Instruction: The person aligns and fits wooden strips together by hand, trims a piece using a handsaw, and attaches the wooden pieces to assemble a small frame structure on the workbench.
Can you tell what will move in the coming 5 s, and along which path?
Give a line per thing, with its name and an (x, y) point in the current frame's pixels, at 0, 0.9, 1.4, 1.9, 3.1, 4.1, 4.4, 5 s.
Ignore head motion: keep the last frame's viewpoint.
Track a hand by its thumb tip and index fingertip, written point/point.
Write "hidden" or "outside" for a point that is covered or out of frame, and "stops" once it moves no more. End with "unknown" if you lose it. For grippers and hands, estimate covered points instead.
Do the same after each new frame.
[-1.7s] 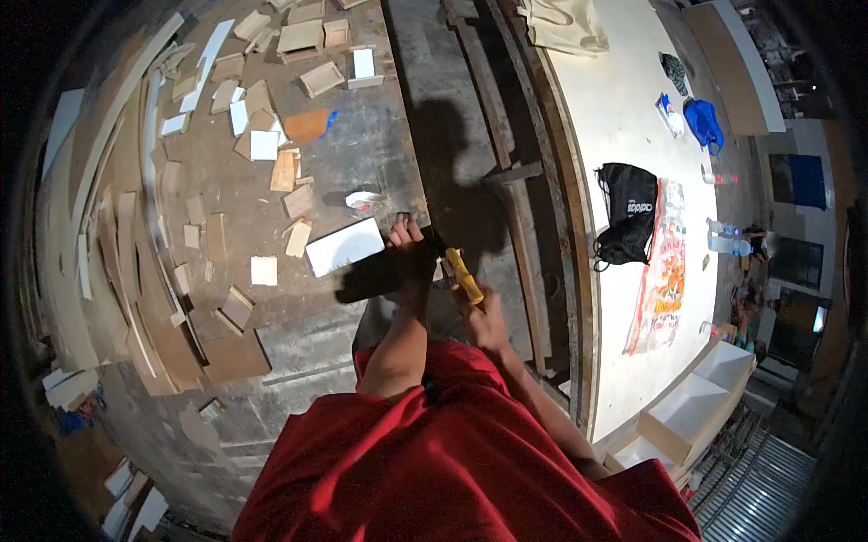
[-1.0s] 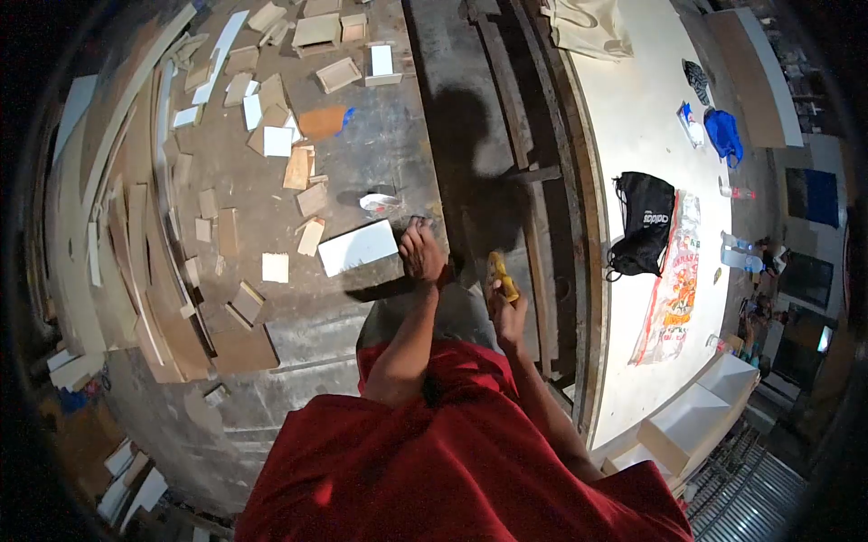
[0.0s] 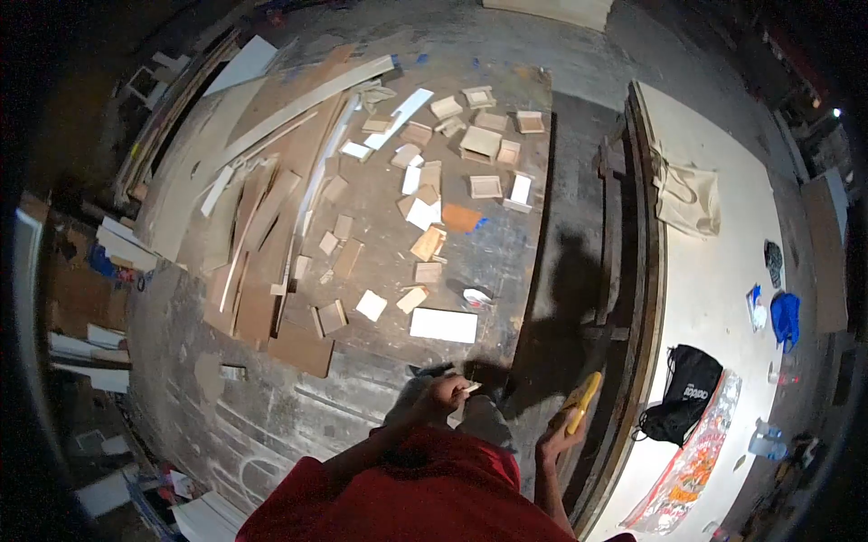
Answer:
handsaw with yellow handle: (594, 373) (371, 239) (391, 237) (380, 242) stops
short plywood strip: (469, 389) (297, 302) (315, 275) (315, 276) (315, 302) stops
left hand: (464, 392)/(465, 387) (295, 304)/(296, 300) (320, 304)/(322, 299) (319, 301)/(322, 296) (302, 314)/(299, 312) stops
right hand: (571, 407)/(565, 411) (396, 259)/(377, 266) (392, 270)/(409, 271) (385, 277)/(400, 265) (331, 297)/(337, 292) stops

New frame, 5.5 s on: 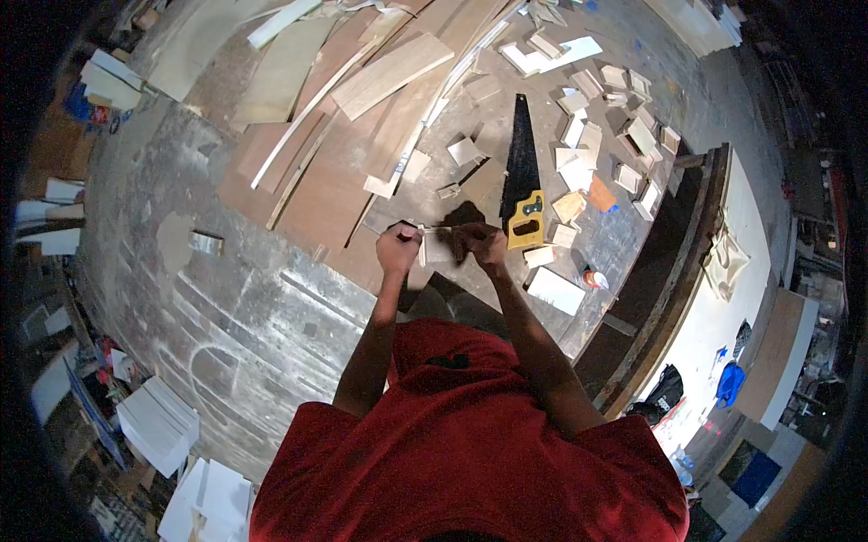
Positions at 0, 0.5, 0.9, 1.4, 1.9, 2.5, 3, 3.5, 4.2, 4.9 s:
short plywood strip: (438, 228) (436, 228) (436, 228) (438, 228) (456, 251) (511, 293) (583, 337) (619, 355) (632, 347) (693, 361)
flat wooden glue spreader stick: (601, 282) (601, 282) (601, 282) (601, 282) (601, 282) (601, 282) (601, 282) (601, 286) (607, 284) (681, 328)
left hand: (420, 231)/(414, 232) (418, 233)/(413, 234) (416, 234)/(411, 235) (419, 234)/(413, 234) (436, 258)/(428, 262) (513, 290)/(519, 283) (583, 339)/(588, 326) (623, 356)/(621, 336) (632, 346)/(634, 329) (695, 358)/(698, 347)
right hand: (465, 232)/(465, 227) (465, 234)/(464, 226) (466, 234)/(463, 226) (464, 234)/(464, 225) (480, 244)/(480, 234) (533, 284)/(534, 280) (639, 306)/(658, 297) (621, 300)/(624, 296) (637, 294)/(638, 292) (721, 352)/(718, 346)

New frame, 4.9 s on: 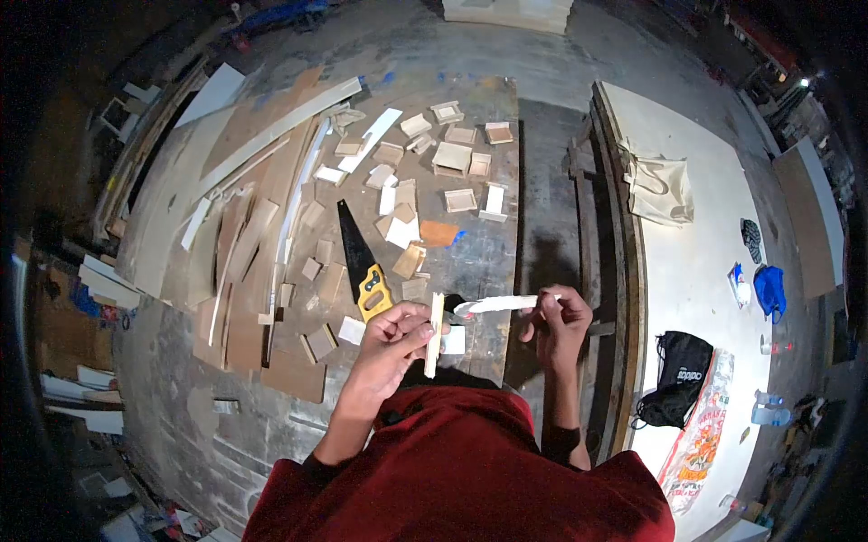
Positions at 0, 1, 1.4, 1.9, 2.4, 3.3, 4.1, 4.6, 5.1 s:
short plywood strip: (434, 335) (456, 361) (447, 368) (444, 373) (449, 371) (452, 361) (468, 361) (450, 359) (372, 361)
flat wooden glue spreader stick: (509, 302) (525, 327) (512, 334) (506, 334) (496, 328) (511, 316) (522, 314) (522, 326) (460, 349)
left hand: (428, 330)/(431, 315) (450, 355)/(453, 334) (442, 361)/(445, 343) (437, 365)/(444, 345) (442, 362)/(447, 342) (447, 361)/(448, 336) (461, 358)/(466, 335) (441, 357)/(445, 337) (368, 361)/(374, 342)
right hand: (550, 295)/(542, 291) (557, 351)/(559, 338) (544, 358)/(546, 345) (537, 358)/(539, 343) (533, 345)/(531, 334) (549, 317)/(538, 326) (564, 316)/(552, 327) (554, 324)/(541, 333) (473, 354)/(462, 365)

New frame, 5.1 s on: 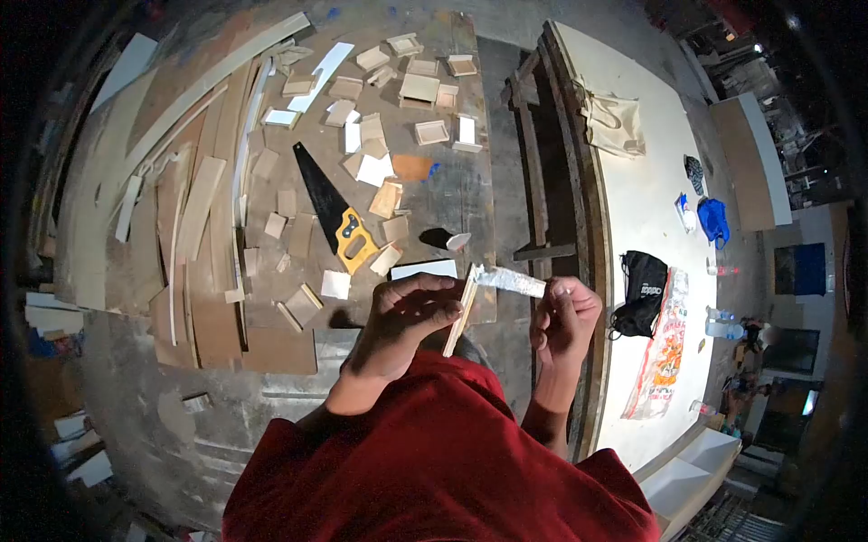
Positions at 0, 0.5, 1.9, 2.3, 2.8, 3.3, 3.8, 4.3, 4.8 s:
short plywood strip: (461, 312) (433, 338) (501, 293) (532, 261) (546, 227) (521, 222) (415, 270) (376, 313) (374, 319)
flat wooden glue spreader stick: (513, 280) (488, 296) (534, 292) (567, 270) (582, 245) (557, 240) (517, 219) (457, 287) (435, 300)
left hand: (457, 312)/(457, 290) (424, 335)/(431, 315) (498, 299)/(491, 276) (536, 273)/(526, 238) (549, 237)/(538, 215) (524, 229)/(509, 205) (414, 278)/(398, 259) (373, 318)/(359, 300) (372, 326)/(361, 305)
right hand: (562, 282)/(550, 294) (535, 295)/(522, 309) (572, 260)/(562, 275) (600, 247)/(595, 259) (609, 226)/(603, 235) (581, 219)/(576, 229) (549, 207)/(542, 216) (486, 258)/(480, 269) (459, 272)/(458, 282)

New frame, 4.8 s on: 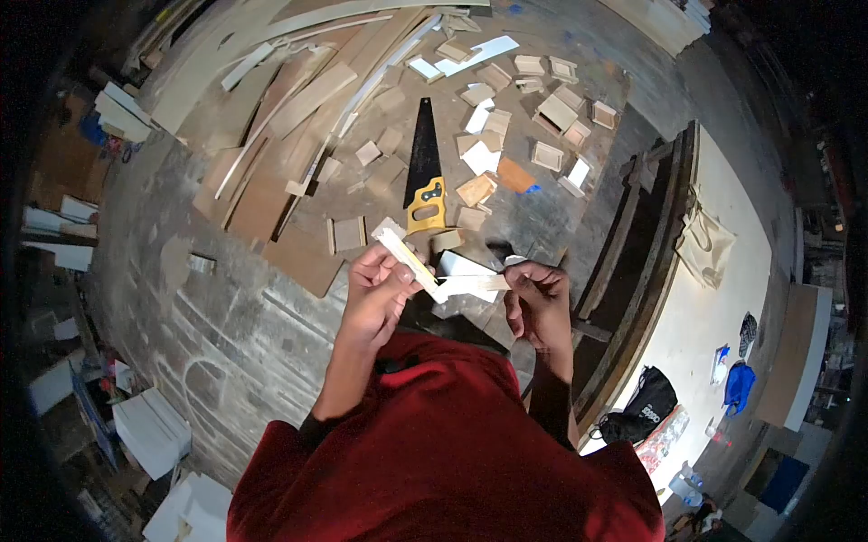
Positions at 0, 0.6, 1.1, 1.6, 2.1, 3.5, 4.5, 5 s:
short plywood strip: (411, 264) (401, 259) (407, 267) (406, 267) (403, 262) (430, 285) (442, 292) (449, 282)
flat wooden glue spreader stick: (475, 285) (488, 286) (472, 291) (461, 284) (464, 288) (463, 249) (484, 247) (491, 247)
left hand: (406, 269)/(408, 246) (399, 264)/(398, 244) (402, 271)/(401, 250) (401, 273)/(401, 249) (399, 266)/(398, 251) (424, 288)/(430, 271) (435, 293)/(443, 276) (440, 283)/(452, 268)
right hand: (511, 272)/(504, 281) (523, 274)/(516, 284) (507, 274)/(503, 287) (495, 271)/(492, 284) (498, 274)/(496, 287) (507, 240)/(497, 253) (531, 240)/(517, 254) (537, 249)/(525, 257)

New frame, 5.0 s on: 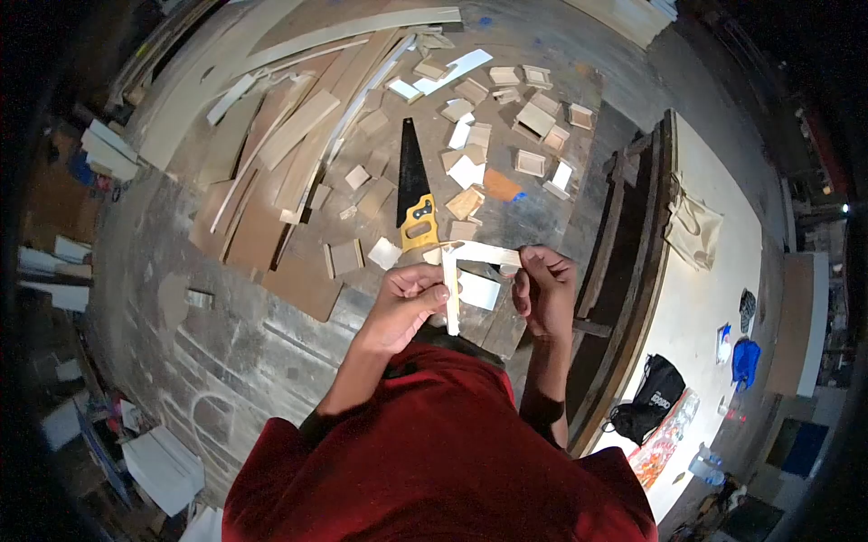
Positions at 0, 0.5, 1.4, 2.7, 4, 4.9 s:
short plywood strip: (450, 290) (458, 275) (460, 279) (342, 223) (337, 240) (339, 229)
flat wooden glue spreader stick: (486, 253) (504, 255) (498, 255) (513, 265) (506, 260) (506, 260)
left hand: (443, 292)/(452, 277) (450, 275)/(463, 265) (453, 274)/(465, 264) (337, 225)/(342, 216) (335, 247)/(335, 238) (335, 237)/(335, 229)
right hand: (528, 251)/(518, 259) (544, 260)/(530, 267) (541, 263)/(526, 266) (517, 273)/(528, 267) (409, 274)/(415, 275) (404, 283)/(409, 290)

